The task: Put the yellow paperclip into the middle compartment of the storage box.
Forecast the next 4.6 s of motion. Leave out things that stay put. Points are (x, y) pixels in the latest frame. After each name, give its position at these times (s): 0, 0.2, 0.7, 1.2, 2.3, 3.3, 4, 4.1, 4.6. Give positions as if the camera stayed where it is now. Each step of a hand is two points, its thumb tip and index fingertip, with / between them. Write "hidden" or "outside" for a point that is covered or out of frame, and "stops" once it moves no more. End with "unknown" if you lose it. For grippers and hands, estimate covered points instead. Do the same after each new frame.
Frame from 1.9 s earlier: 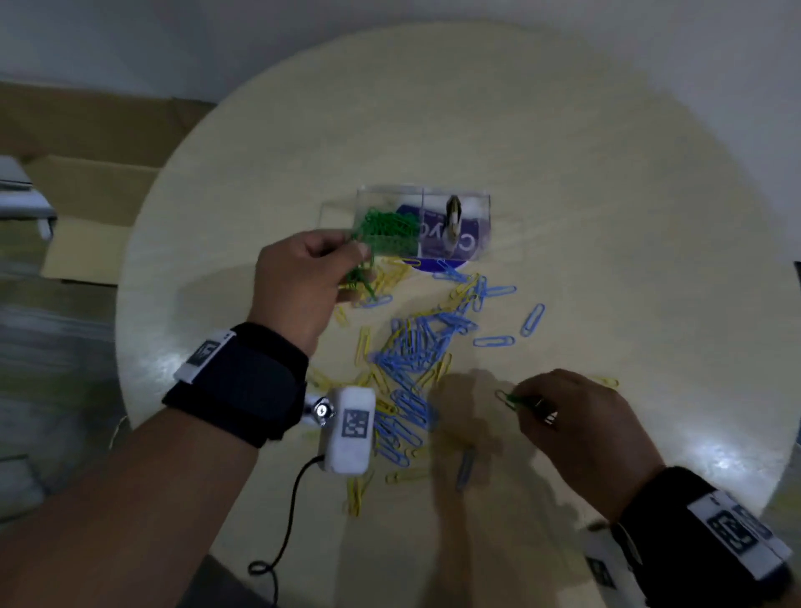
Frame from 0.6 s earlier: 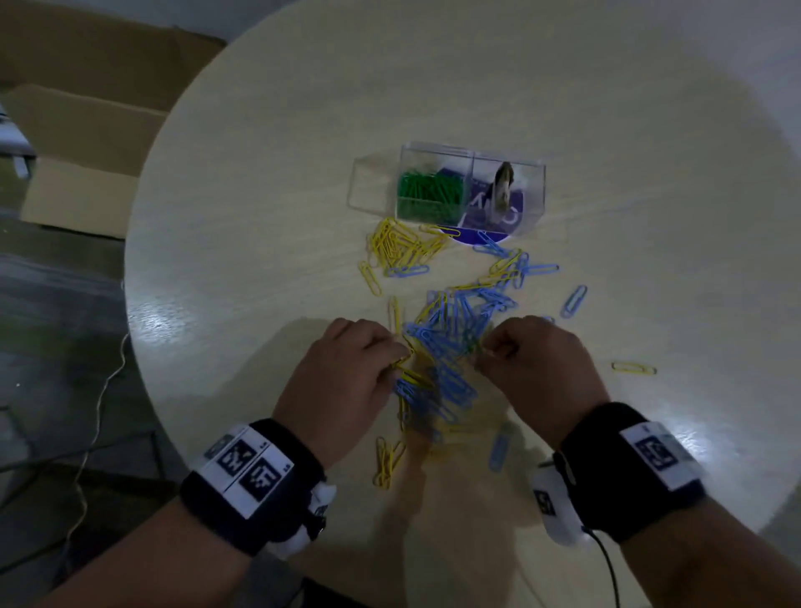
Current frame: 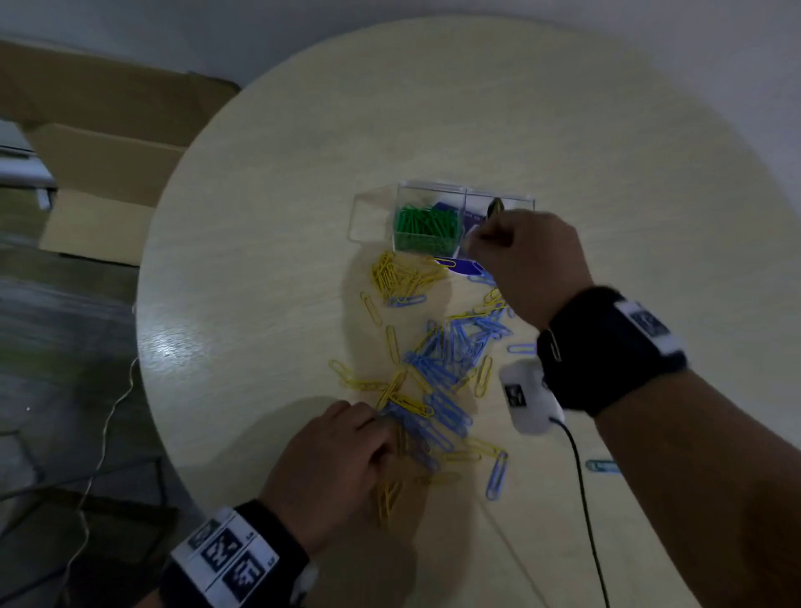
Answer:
bunch of yellow paperclips: (400, 275) (400, 275) (403, 268) (387, 314) (362, 330) (467, 207) (473, 231) stops
bunch of yellow paperclips: hidden hidden hidden hidden (402, 302) (552, 243) hidden hidden hidden
bunch of blue paperclips: (444, 364) (444, 364) (434, 392) (448, 424) stops
left hand: (391, 463)/(383, 458) (379, 437)/(378, 437) (401, 337)/(408, 298) (371, 366)/(382, 332) (339, 345)/(342, 331) (474, 209)/(460, 228) (371, 253)/(380, 256) (373, 279)/(393, 268) (327, 309)/(326, 313)
right hand: (467, 240)/(471, 246) (479, 209)/(474, 198) (442, 464)/(440, 377) (469, 325)/(471, 280) (403, 313)/(406, 297) (556, 256)/(561, 255) (514, 207)/(510, 209) (488, 255)/(472, 248) (461, 305)/(457, 305)

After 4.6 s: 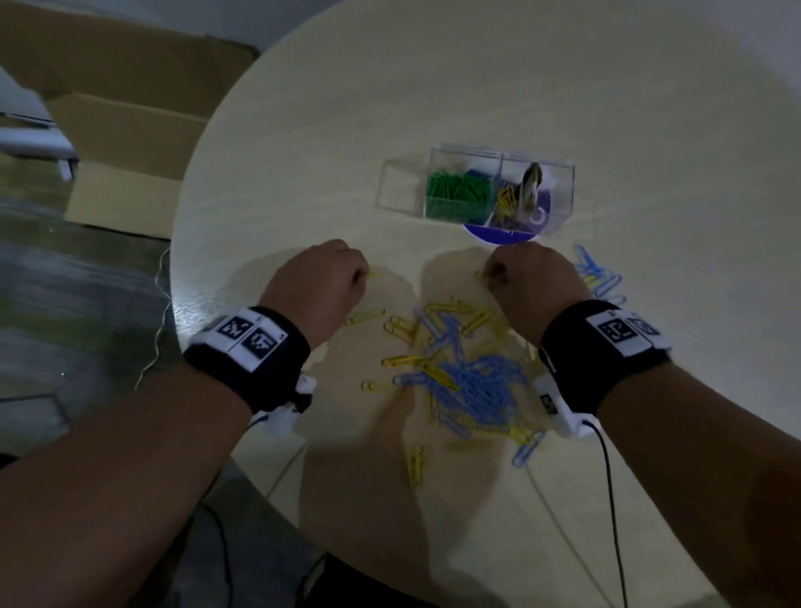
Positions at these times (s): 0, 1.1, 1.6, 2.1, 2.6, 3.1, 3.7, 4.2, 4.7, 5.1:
bunch of yellow paperclips: (372, 272) (424, 233) hidden hidden hidden hidden hidden hidden hidden hidden
bunch of yellow paperclips: (481, 273) (516, 262) (582, 167) hidden hidden hidden hidden hidden hidden hidden
yellow paperclip: hidden hidden hidden hidden (409, 327) (414, 325) (397, 297) (381, 303) (381, 309) (436, 236)
yellow paperclip: (582, 284) (582, 284) (582, 284) (582, 284) (582, 284) (582, 284) (596, 295) (564, 302) (533, 308) (571, 298)
left hand: (359, 277)/(358, 281) (425, 243)/(418, 245) (501, 152)/(504, 163) (402, 276)/(416, 272) (390, 355)/(388, 357) (400, 321)/(400, 319) (383, 305)/(385, 306) (365, 306)/(365, 302) (367, 318)/(367, 314) (441, 243)/(434, 245)
right hand: (494, 275)/(489, 275) (532, 271)/(523, 262) (590, 180)/(600, 168) (572, 196)/(569, 186) (517, 401)/(502, 389) (612, 335)/(594, 312) (607, 310)/(586, 294) (601, 330)/(602, 328) (533, 316)/(534, 311) (579, 305)/(581, 300)

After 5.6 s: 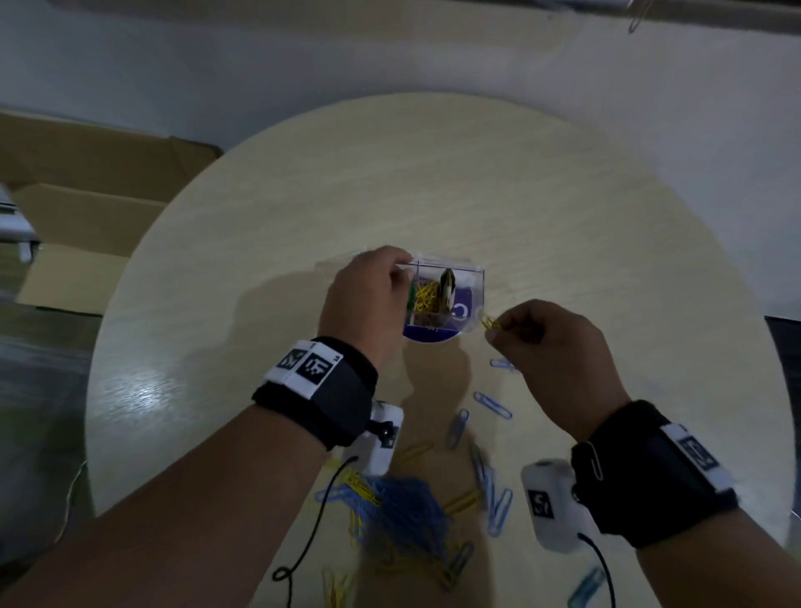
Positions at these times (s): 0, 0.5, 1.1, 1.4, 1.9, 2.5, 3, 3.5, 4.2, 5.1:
bunch of yellow paperclips: hidden hidden hidden (329, 494) (329, 494) (329, 494) (313, 497) (317, 475) (372, 442) (432, 289)
yellow paperclip: hidden hidden hidden (439, 404) (439, 404) (434, 392) (426, 494) hidden hidden (493, 327)
bunch of blue paperclips: (407, 514) (407, 514) (378, 510) (412, 486) (416, 493) (415, 482) stops
left hand: (405, 268)/(411, 262) (349, 299)/(344, 276) (334, 553)/(358, 500) (321, 540)/(327, 475) (305, 568)/(321, 517) (295, 456)/(296, 450) (300, 495)/(302, 490) (303, 490)/(319, 465) (339, 443)/(346, 436) (422, 264)/(426, 267)
right hand: (489, 332)/(501, 338) (434, 302)/(432, 309) (386, 600)/(390, 510) (416, 531)/(429, 448) outside/(403, 556) (439, 398)/(442, 396) (445, 500)/(443, 498) (450, 451)/(450, 444) (397, 516)/(399, 498) (495, 343)/(509, 348)

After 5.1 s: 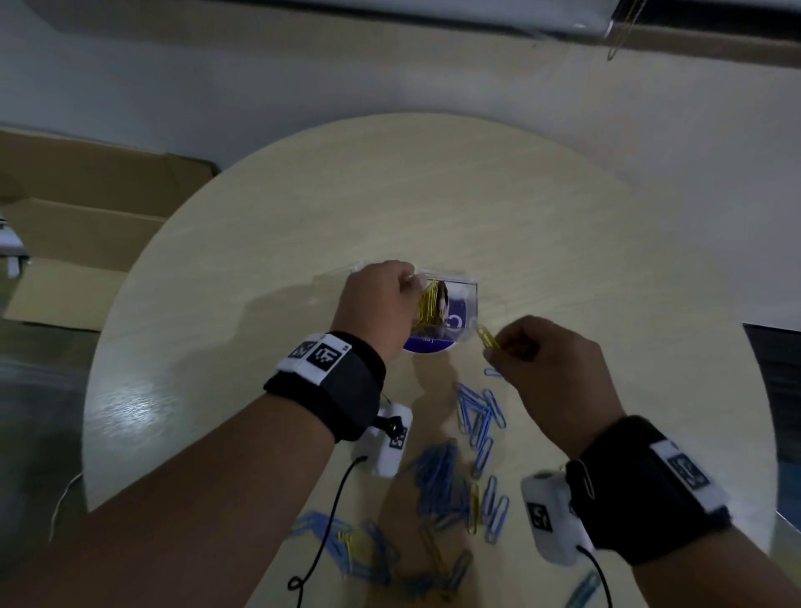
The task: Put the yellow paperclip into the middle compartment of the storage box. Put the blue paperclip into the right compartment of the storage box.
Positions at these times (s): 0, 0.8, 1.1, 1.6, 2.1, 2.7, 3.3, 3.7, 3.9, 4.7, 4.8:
yellow paperclip: (583, 469) (583, 469) (583, 469) (583, 469) (583, 469) (537, 472) (485, 476) (455, 490) (451, 492) (477, 512) (442, 541)
bunch of yellow paperclips: outside outside outside outside outside (312, 580) (319, 469) (320, 475) (325, 464) (306, 550) (310, 548)
left hand: (418, 277)/(421, 280) (293, 476)/(309, 467) outside/(364, 553) (328, 594)/(362, 549) outside outside/(306, 592) (313, 492)/(321, 463) (310, 489)/(308, 475) (305, 486)/(303, 474) (291, 573)/(288, 558) (285, 582)/(282, 568)
right hand: (489, 353)/(502, 358) (446, 341)/(438, 318) (427, 607)/(438, 519) (597, 513)/(595, 479) (593, 499)/(590, 463) (499, 517)/(498, 512) (492, 494)/(494, 493) (450, 502)/(451, 490) (456, 502)/(458, 502) (476, 533)/(474, 525) (447, 558)/(446, 551)

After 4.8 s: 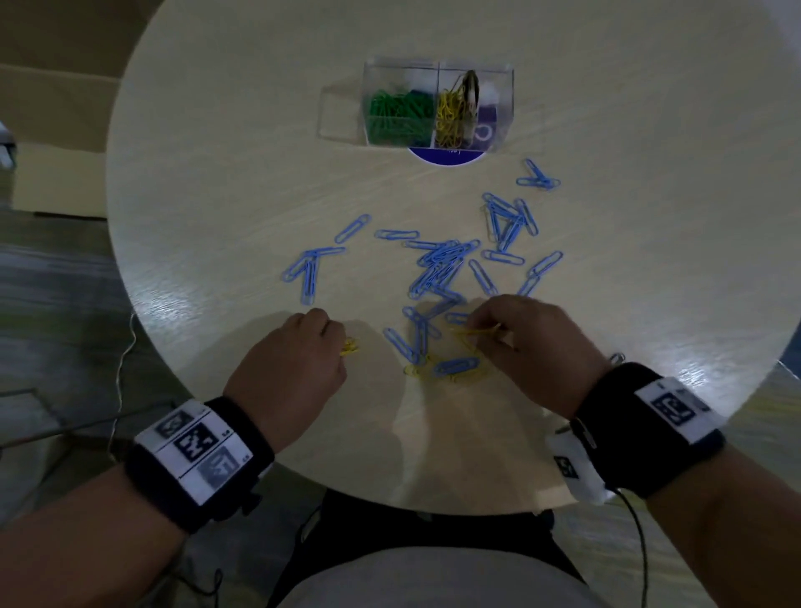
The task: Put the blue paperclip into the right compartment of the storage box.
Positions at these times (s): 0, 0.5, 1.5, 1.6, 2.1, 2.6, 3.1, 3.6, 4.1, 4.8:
yellow paperclip: (473, 331) (468, 362) (535, 106) (529, 103) hidden hidden hidden hidden hidden hidden
bunch of yellow paperclips: (348, 346) (420, 359) (451, 51) (455, 93) hidden hidden hidden hidden hidden hidden
bunch of yellow paperclips: hidden hidden (424, 363) (424, 363) (424, 363) (424, 363) (424, 363) (423, 362) (416, 363) (398, 362)
yellow paperclip: hidden hidden (475, 287) (475, 287) (475, 287) (475, 287) (475, 287) (494, 288) (512, 288) (495, 316)
left hand: (330, 365)/(325, 357) (399, 363)/(413, 347) (461, 47)/(454, 82) (436, 39)/(443, 70) (391, 42)/(396, 66) (358, 173)/(367, 183) (393, 365)/(417, 327) (398, 381)/(416, 363) (405, 363)/(399, 360) (382, 377)/(387, 363)
right hand: (479, 339)/(478, 333) (482, 372)/(476, 361) (537, 125)/(544, 133) (528, 117)/(534, 124) (468, 54)/(473, 54) (457, 84)/(476, 116) (518, 283)/(503, 260) (506, 299)/(499, 279) (521, 301)/(517, 284) (512, 316)/(496, 311)

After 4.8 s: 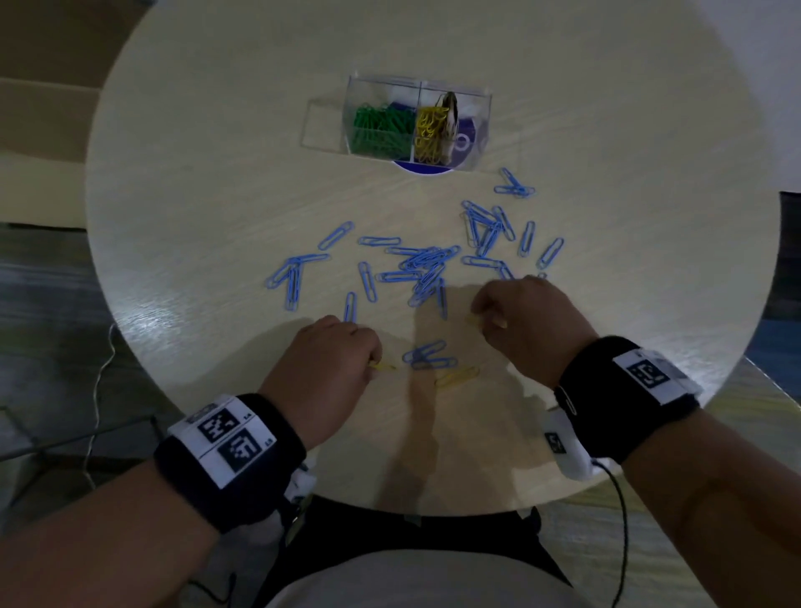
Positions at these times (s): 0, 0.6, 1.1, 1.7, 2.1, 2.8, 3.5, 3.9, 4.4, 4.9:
bunch of yellow paperclips: (382, 366) (384, 273) (385, 177) hidden hidden hidden hidden hidden hidden hidden
yellow paperclip: (476, 320) (488, 277) (500, 235) (452, 96) hidden hidden hidden hidden hidden hidden
bunch of blue paperclips: (423, 268) (423, 268) (423, 268) (423, 268) (423, 268) (423, 268) (409, 250) (374, 240) (383, 233) (385, 217)
bunch of blue paperclips: (486, 227) (486, 227) (486, 227) (486, 227) (486, 227) (486, 227) (486, 227) (480, 225) (450, 218) (455, 226)
left hand: (367, 382)/(371, 368) (343, 396)/(347, 391) (388, 193)/(388, 189) (406, 64)/(407, 54) (293, 283)/(288, 256) (360, 301)/(351, 284) (406, 295)/(427, 268) (337, 218)/(334, 210) (359, 208)/(358, 189) (386, 222)/(382, 194)
right hand: (492, 319)/(477, 314) (472, 406)/(467, 399) (500, 254)/(502, 240) (460, 98)/(457, 92) (578, 338)/(607, 303) (539, 214)/(539, 192) (516, 311)/(511, 274) (506, 232)/(511, 214) (488, 201)/(492, 178) (462, 235)/(454, 206)

